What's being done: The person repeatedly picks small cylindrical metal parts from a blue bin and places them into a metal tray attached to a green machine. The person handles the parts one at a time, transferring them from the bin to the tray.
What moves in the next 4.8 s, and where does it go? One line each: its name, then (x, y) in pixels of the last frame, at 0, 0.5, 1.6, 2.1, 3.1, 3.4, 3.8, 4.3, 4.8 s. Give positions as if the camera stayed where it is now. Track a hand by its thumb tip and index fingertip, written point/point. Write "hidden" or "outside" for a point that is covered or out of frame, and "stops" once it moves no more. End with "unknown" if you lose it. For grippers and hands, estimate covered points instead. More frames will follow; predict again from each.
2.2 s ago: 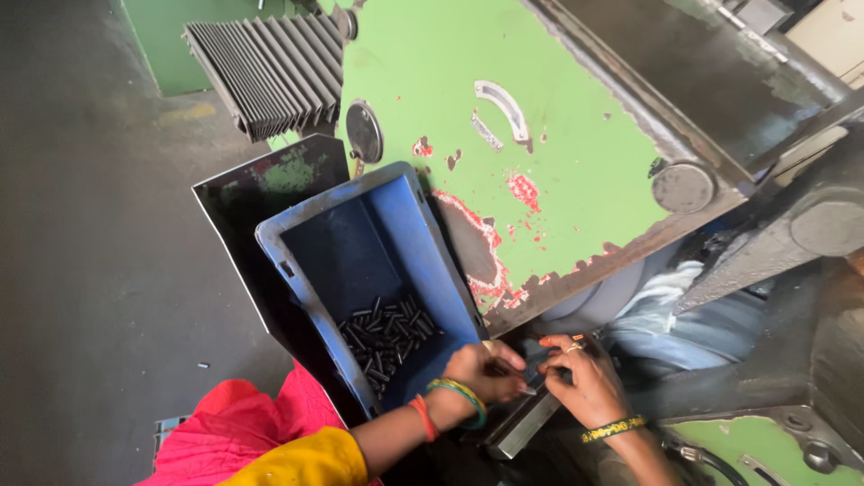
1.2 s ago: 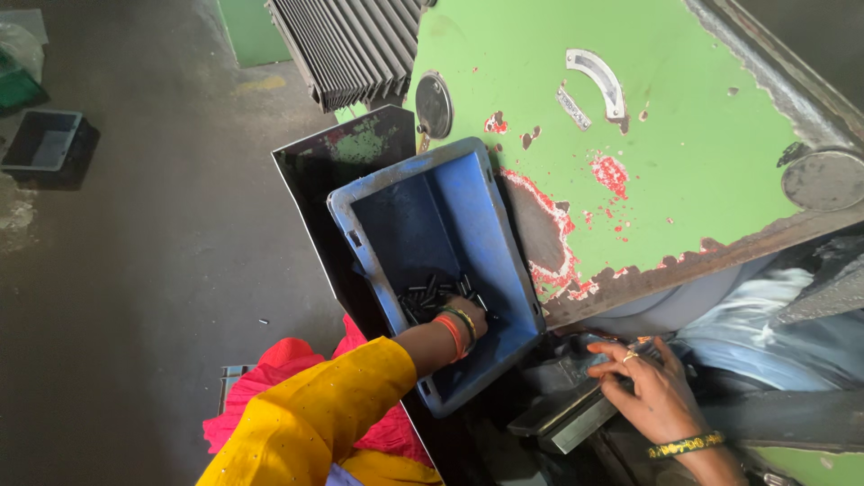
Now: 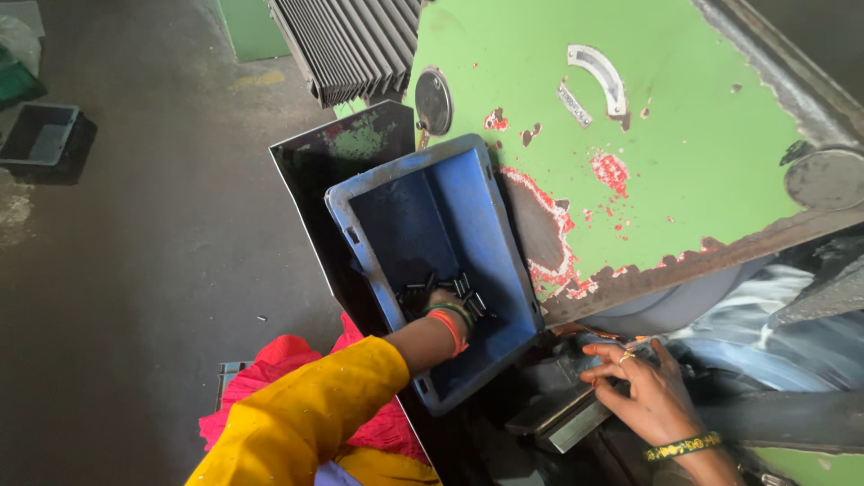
left hand: (458, 334)/(460, 326) (455, 317)/(458, 309) (588, 381)/(589, 368) (590, 379)/(590, 369) (587, 410)/(593, 402) (588, 402)/(587, 389) (487, 336)/(495, 324) (462, 335)/(468, 323) (573, 391)/(579, 383)
right hand: (595, 386)/(588, 346) (606, 384)/(597, 350) (613, 367)/(610, 343) (623, 358)/(608, 345) (608, 388)/(599, 368) (601, 408)/(598, 374) (591, 393)/(582, 380) (606, 386)/(595, 379) (608, 379)/(601, 369)

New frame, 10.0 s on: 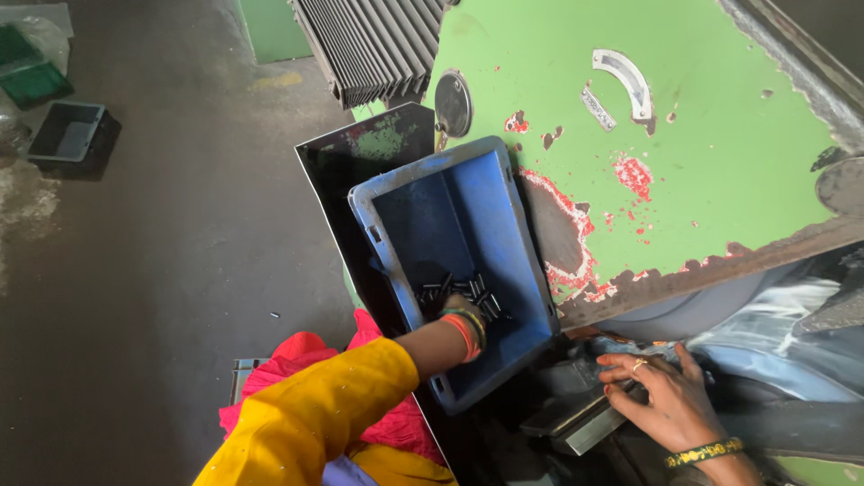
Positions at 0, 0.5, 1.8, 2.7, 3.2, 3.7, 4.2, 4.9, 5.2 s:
left hand: (468, 344)/(472, 338) (484, 337)/(497, 330) (465, 342)/(473, 333) (611, 408)/(611, 391) (540, 334)/(544, 323) (470, 333)/(474, 330) (589, 373)/(593, 359) (493, 344)/(502, 336) (470, 347)/(475, 339)
right hand: (609, 397)/(601, 360) (623, 391)/(611, 373) (608, 397)/(603, 358) (627, 379)/(616, 360) (615, 392)/(610, 353) (616, 387)/(613, 353) (628, 375)/(620, 353) (621, 388)/(615, 348) (622, 386)/(615, 360)

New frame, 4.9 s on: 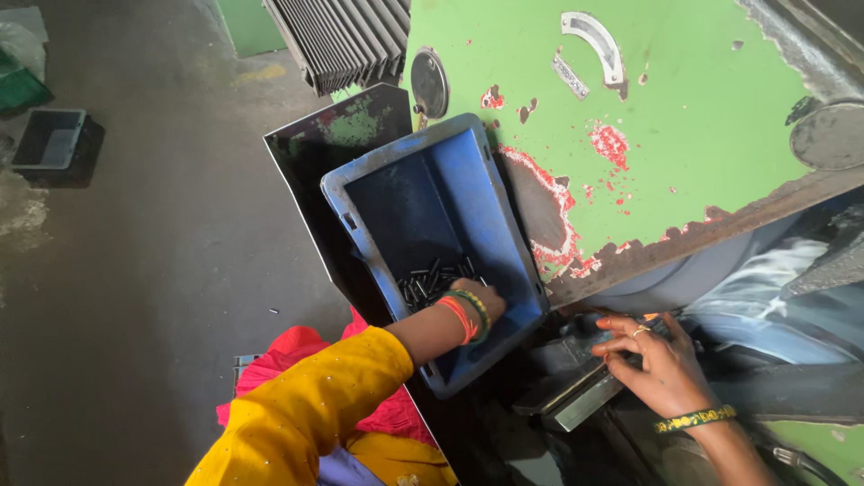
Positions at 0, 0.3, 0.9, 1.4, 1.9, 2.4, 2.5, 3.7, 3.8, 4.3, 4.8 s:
small cylindrical metal pin: hidden hidden (524, 323) (481, 244) (607, 361) hidden hidden hidden hidden hidden hidden
small cylindrical metal pin: hidden hidden hidden hidden hidden hidden hidden (502, 270) (513, 284) (598, 367) hidden
left hand: (481, 325)/(489, 317) (459, 330)/(464, 322) (516, 313)/(517, 294) (477, 234)/(486, 234) (588, 364)/(592, 348) (532, 329)/(536, 320) (498, 309)/(505, 298) (491, 274)/(505, 262) (504, 288)/(512, 277) (594, 370)/(597, 360) (582, 357)/(596, 341)
right hand: (607, 360)/(600, 321) (609, 359)/(601, 333) (614, 351)/(609, 331) (619, 352)/(614, 340) (625, 347)/(617, 332) (602, 357)/(597, 325) (602, 356)/(597, 324) (620, 352)/(611, 330) (619, 349)/(611, 333) (624, 342)/(610, 317) (607, 363)/(603, 316)

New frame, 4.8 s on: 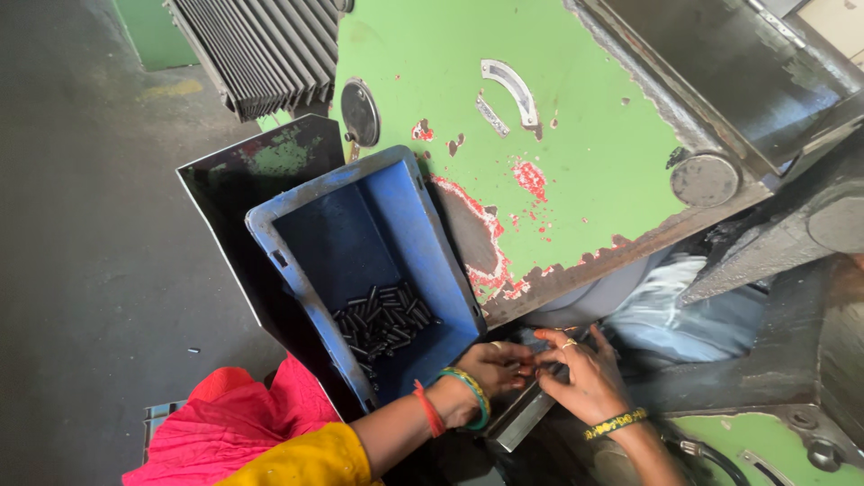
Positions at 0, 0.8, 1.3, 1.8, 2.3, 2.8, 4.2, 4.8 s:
small cylindrical metal pin: hidden hidden hidden hidden (514, 361) (541, 365) hidden hidden
left hand: (520, 373)/(531, 356) (523, 384)/(526, 364) (424, 348)/(432, 332) (407, 325)/(412, 313) (505, 360)/(502, 345) (537, 373)/(524, 359) (401, 340)/(411, 321) (421, 339)/(421, 337)
right hand: (542, 377)/(536, 332) (547, 369)/(538, 342) (537, 373)/(528, 343) (540, 370)/(533, 343) (551, 362)/(543, 341) (556, 357)/(546, 339) (538, 389)/(529, 375) (540, 387)/(531, 371)

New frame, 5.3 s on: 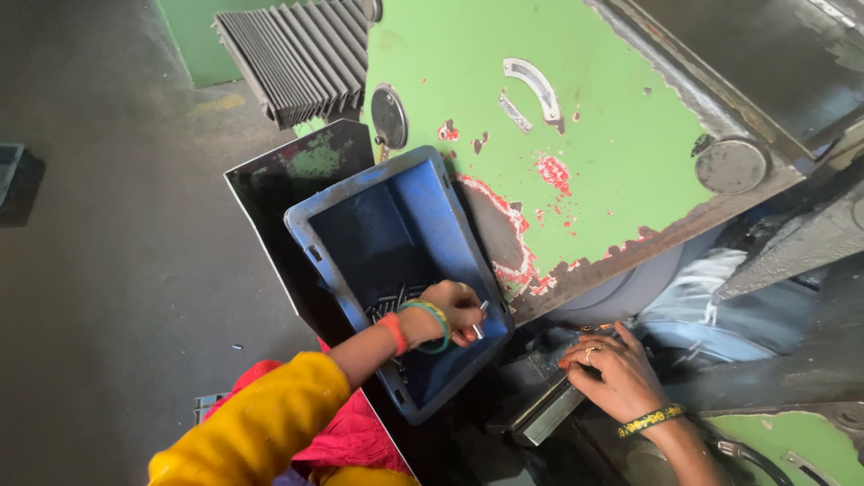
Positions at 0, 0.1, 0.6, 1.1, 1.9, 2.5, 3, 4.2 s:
small cylindrical metal pin: (483, 308) (485, 306) (559, 377) hidden hidden hidden hidden hidden
small cylindrical metal pin: (477, 331) (480, 325) hidden hidden (547, 389) hidden hidden hidden
left hand: (474, 314)/(476, 317) (481, 312)/(489, 316) (558, 372)/(558, 363) (562, 374)/(569, 362) (536, 392)/(538, 382) (547, 394)/(545, 375) (537, 373)/(540, 353) (431, 328)/(437, 321)

